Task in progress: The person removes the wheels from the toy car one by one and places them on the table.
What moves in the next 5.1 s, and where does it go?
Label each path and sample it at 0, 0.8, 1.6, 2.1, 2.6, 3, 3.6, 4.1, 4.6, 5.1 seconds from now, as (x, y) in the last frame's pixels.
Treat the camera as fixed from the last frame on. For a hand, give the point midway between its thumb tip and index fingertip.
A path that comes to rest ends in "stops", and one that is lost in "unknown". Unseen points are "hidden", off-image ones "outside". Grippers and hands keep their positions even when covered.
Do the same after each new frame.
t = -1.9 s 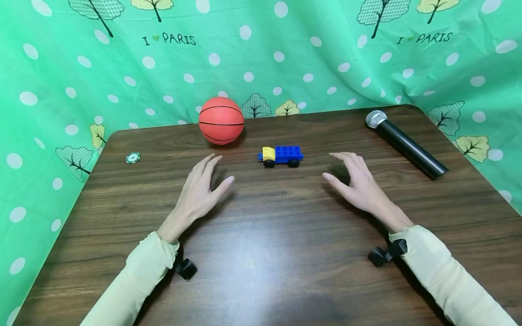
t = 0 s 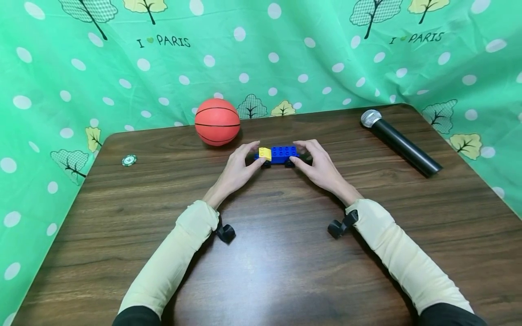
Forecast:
blue and yellow toy car: (277, 155) (278, 155) (277, 153) (270, 166) (272, 170) (273, 170) (275, 169) (271, 168) (264, 167) (265, 168)
black toy wheel: (290, 164) (290, 164) (291, 164) (284, 172) (284, 159) (286, 157) (289, 153) (291, 149) (304, 147) (308, 146)
black toy wheel: (267, 164) (266, 165) (265, 165) (260, 179) (280, 187) (283, 185) (282, 183) (282, 181) (275, 178) (276, 180)
black toy wheel: hidden hidden hidden hidden (264, 158) (263, 158) (264, 158) (260, 156) (253, 155) (254, 156)
left hand: (269, 150) (271, 152) (269, 152) (281, 158) (282, 158) (279, 159) (282, 160) (277, 157) (269, 156) (271, 156)
right hand: (301, 151) (299, 152) (302, 153) (292, 161) (291, 154) (287, 152) (290, 150) (294, 148) (310, 144) (314, 144)

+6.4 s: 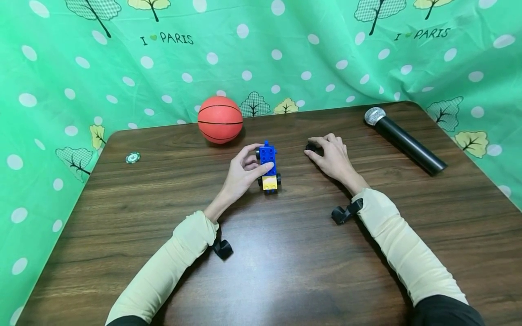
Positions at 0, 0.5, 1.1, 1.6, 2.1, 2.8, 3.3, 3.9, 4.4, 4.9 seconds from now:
black toy wheel: (279, 179) (282, 178) (283, 173) hidden hidden hidden (293, 168) (296, 164) (309, 158) (319, 152)
black toy wheel: (258, 155) (261, 155) (259, 149) (261, 145) (261, 145) (261, 146) (260, 146) stops
left hand: (275, 155) (277, 154) (274, 150) (282, 158) (283, 159) (284, 160) (283, 160) (278, 161) stops
right hand: (316, 145) (299, 163) (289, 169) (290, 166) (292, 168) (294, 166) (295, 167) (300, 162) (314, 157) (325, 152)

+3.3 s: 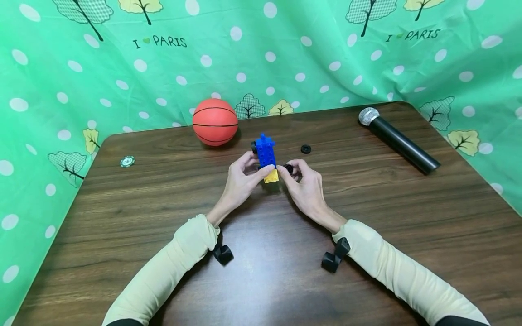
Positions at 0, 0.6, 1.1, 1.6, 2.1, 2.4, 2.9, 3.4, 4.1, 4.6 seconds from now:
blue and yellow toy car: (268, 159) (263, 160) (263, 161) (263, 160) (263, 161) (263, 161) (264, 162) (264, 162) (272, 170) (268, 171)
black toy wheel: (288, 169) (291, 165) (304, 159) (314, 153) (319, 148) stops
black toy wheel: (254, 148) (252, 147) (251, 148) (251, 148) (252, 148) (252, 148) (252, 148) (253, 148) (273, 155) (280, 161)
left hand: (278, 161) (273, 162) (272, 163) (273, 163) (272, 163) (272, 163) (273, 163) (273, 164) (280, 172) (275, 162)
right hand: (290, 167) (295, 162) (309, 157) (319, 152) (325, 147) (325, 144) (326, 145) (326, 146) (299, 150) (293, 156)

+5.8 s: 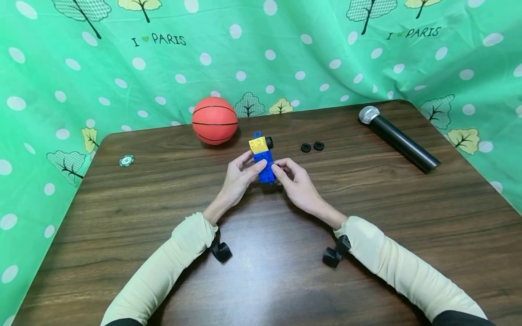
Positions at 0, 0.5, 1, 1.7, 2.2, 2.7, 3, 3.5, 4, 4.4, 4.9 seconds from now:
black toy wheel: (275, 169) hidden hidden (297, 160) (310, 156) (325, 150) (330, 146) stops
right hand: (280, 167) (282, 167) (286, 165) (300, 157) (315, 155) (331, 148) (337, 144) stops

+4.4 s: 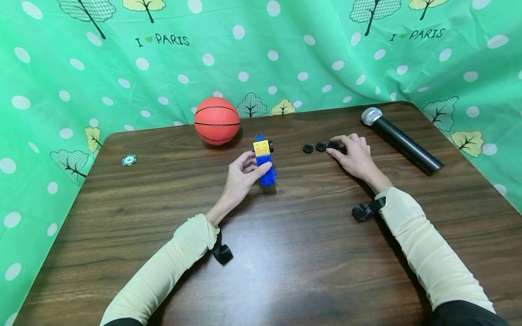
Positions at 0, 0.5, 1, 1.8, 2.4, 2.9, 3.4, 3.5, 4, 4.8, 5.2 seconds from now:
blue and yellow toy car: (264, 162) (266, 163) (270, 169) (272, 176) (274, 176) (274, 176) (273, 176) (272, 175) (268, 172) stops
black toy wheel: (272, 147) (273, 148) (278, 154) (281, 160) hidden hidden (286, 157) (286, 157) (301, 154) (331, 149) (340, 148)
left hand: (273, 159) (275, 160) (277, 160) (281, 163) (282, 163) (283, 164) (281, 165) (281, 164) (275, 159) stops
right hand: (339, 145) (338, 142) (296, 153) (286, 156) (287, 155) (287, 155) (288, 155) (290, 155) (305, 151) (336, 148) (346, 147)

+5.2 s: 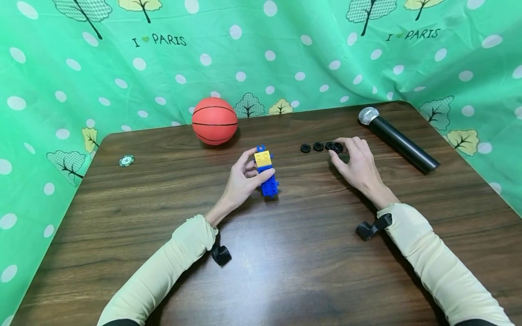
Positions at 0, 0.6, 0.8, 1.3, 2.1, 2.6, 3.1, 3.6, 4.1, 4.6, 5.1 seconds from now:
blue and yellow toy car: (266, 173) (266, 174) (266, 174) (266, 174) (266, 174) (263, 169) (267, 171) (269, 171) (271, 176) (265, 184) (261, 180)
left hand: (274, 160) (273, 160) (273, 160) (274, 160) (274, 160) (269, 157) (267, 163) (267, 165) (261, 177) (254, 188) (250, 183)
right hand: (344, 146) (351, 143) (350, 144) (349, 143) (350, 144) (331, 154) (287, 181) (293, 175) (295, 176) (291, 184) (286, 181)

